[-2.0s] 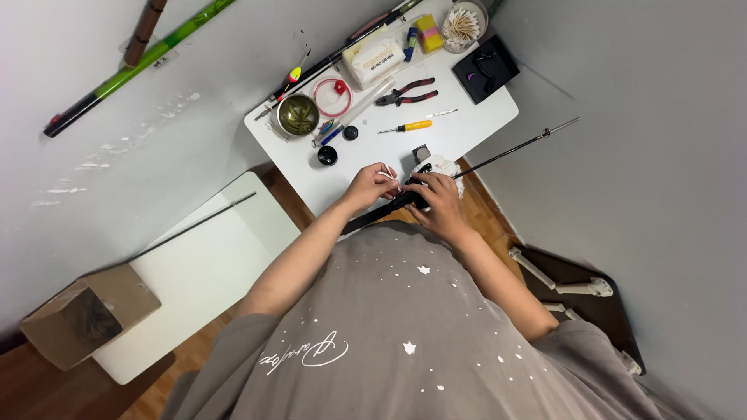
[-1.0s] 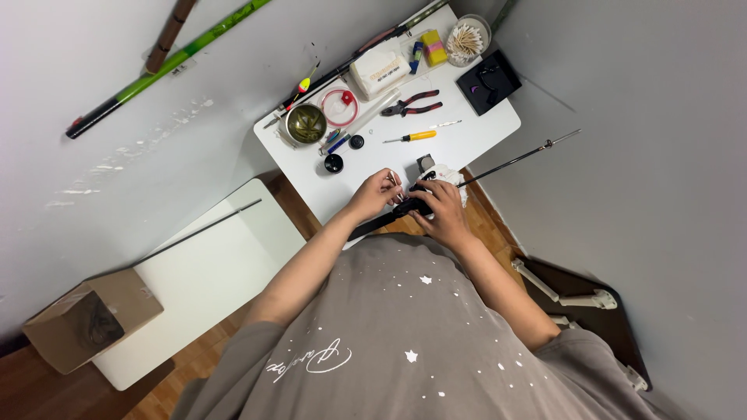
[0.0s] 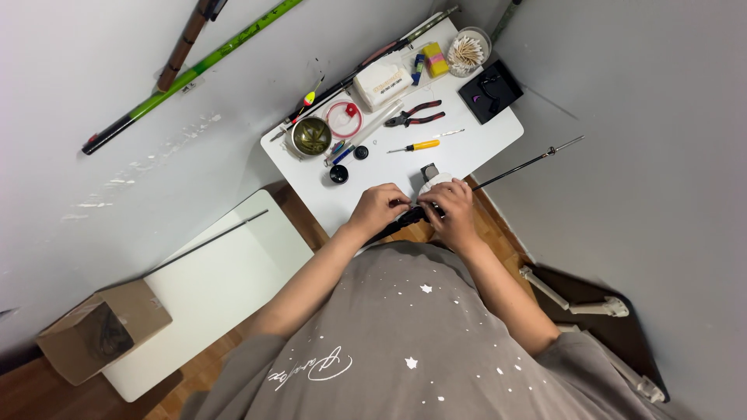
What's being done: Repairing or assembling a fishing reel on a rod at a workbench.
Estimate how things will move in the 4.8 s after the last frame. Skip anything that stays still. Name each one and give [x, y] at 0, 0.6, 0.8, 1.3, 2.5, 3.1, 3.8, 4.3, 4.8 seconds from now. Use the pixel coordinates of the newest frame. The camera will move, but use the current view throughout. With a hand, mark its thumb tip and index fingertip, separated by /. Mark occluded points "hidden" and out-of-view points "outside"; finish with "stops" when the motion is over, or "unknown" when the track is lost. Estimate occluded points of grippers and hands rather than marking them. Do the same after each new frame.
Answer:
white cotton swab: [403, 204] [421, 175] [423, 175] [423, 168] [416, 195] [423, 193] [416, 187] stops
left hand: [407, 208]/[408, 201] [415, 171]/[415, 165] [413, 170]/[412, 166] [419, 198]/[406, 189] [433, 212]/[423, 204] stops
right hand: [423, 204]/[422, 198] [426, 188]/[425, 174] [428, 181]/[425, 170] [424, 162]/[417, 162] [419, 193]/[412, 194] [421, 190]/[414, 187] [420, 190]/[408, 186] [424, 194]/[411, 190] [426, 191]/[412, 187]

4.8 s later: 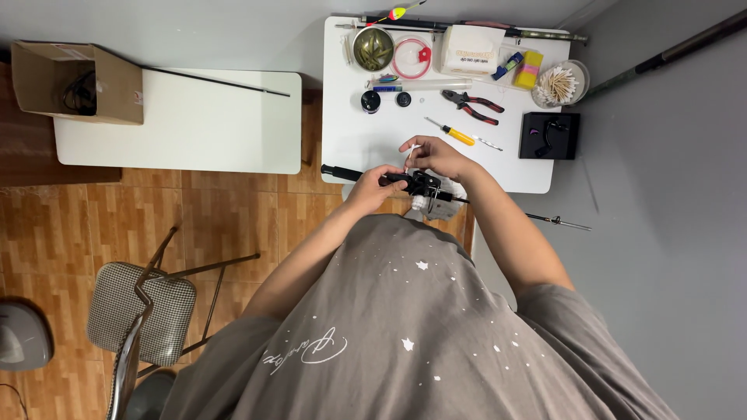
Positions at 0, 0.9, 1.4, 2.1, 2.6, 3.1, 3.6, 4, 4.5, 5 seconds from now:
left hand: [406, 184]/[403, 174] [405, 182]/[403, 173] [407, 183]/[403, 174] [404, 188]/[403, 169] [403, 190]/[403, 172] [404, 188]/[404, 171] [404, 187]/[403, 167] [406, 184]/[403, 162] [409, 184]/[399, 150] [408, 180]/[399, 154]

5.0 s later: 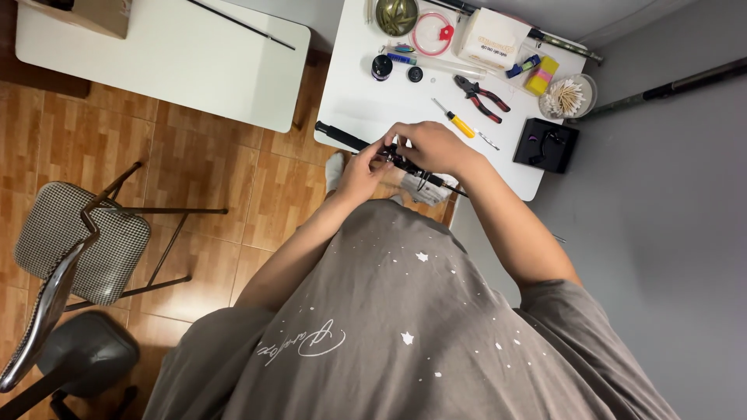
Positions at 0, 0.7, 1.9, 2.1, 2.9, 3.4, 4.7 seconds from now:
white cotton swab: [398, 145] hidden [384, 157] stops
left hand: [392, 164]/[389, 137] [379, 159]/[380, 134] [375, 156]/[372, 155] [380, 161]/[377, 153] [384, 167]/[383, 168] [383, 165]/[381, 167] [389, 161]/[389, 169]
right hand: [399, 153]/[390, 140] [400, 162]/[382, 157] [414, 156]/[415, 135] [401, 162]/[401, 141] stops

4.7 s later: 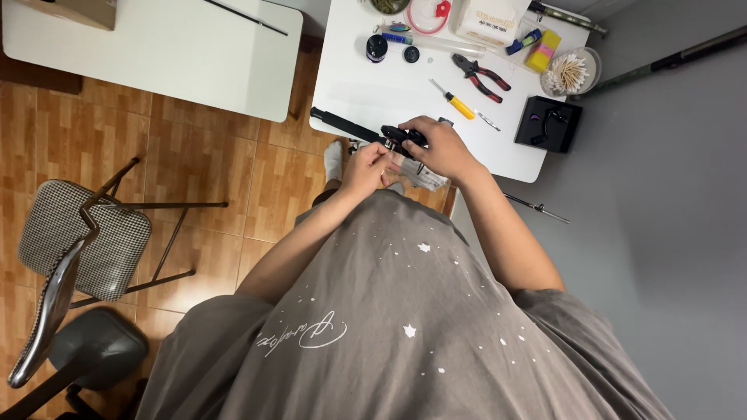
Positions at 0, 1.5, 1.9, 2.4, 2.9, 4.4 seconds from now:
white cotton swab: [384, 152] [387, 121] [388, 121] [378, 127] stops
left hand: [391, 153]/[391, 161] [382, 122]/[387, 122] [387, 124]/[390, 123] [376, 126]/[378, 125] [378, 132]/[380, 131] [370, 138]/[378, 126]
right hand: [407, 148]/[402, 129] [393, 153]/[398, 117] [392, 152]/[396, 117] [390, 153]/[395, 117] [388, 155]/[393, 116] [387, 149]/[384, 114]

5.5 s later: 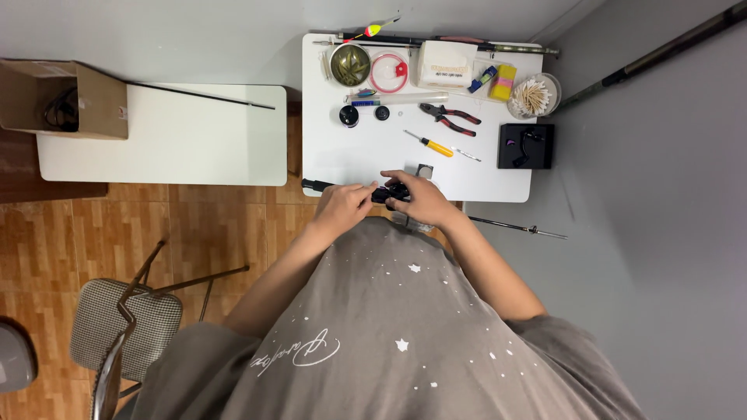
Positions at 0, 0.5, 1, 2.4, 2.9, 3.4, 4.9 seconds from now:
left hand: [369, 196]/[377, 185] [357, 188]/[368, 186] [356, 188]/[364, 182] [367, 194]/[367, 183] [364, 194]/[360, 193] [366, 196]/[363, 196] [370, 198]/[364, 199]

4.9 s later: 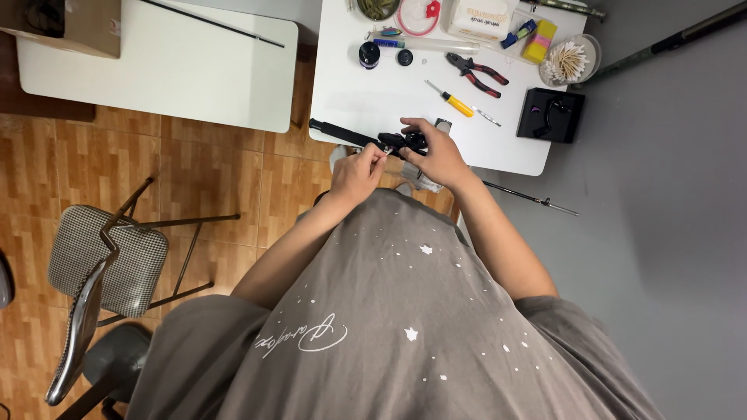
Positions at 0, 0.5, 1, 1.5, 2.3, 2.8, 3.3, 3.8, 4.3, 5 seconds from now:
left hand: [384, 157]/[378, 157] [380, 157]/[375, 157] [383, 160]/[379, 157] [390, 158]/[387, 161] [385, 160]/[387, 163] [364, 140]/[369, 142] [378, 147]/[374, 157] [374, 148]/[371, 159] [370, 148]/[368, 161] [376, 145]/[372, 153]

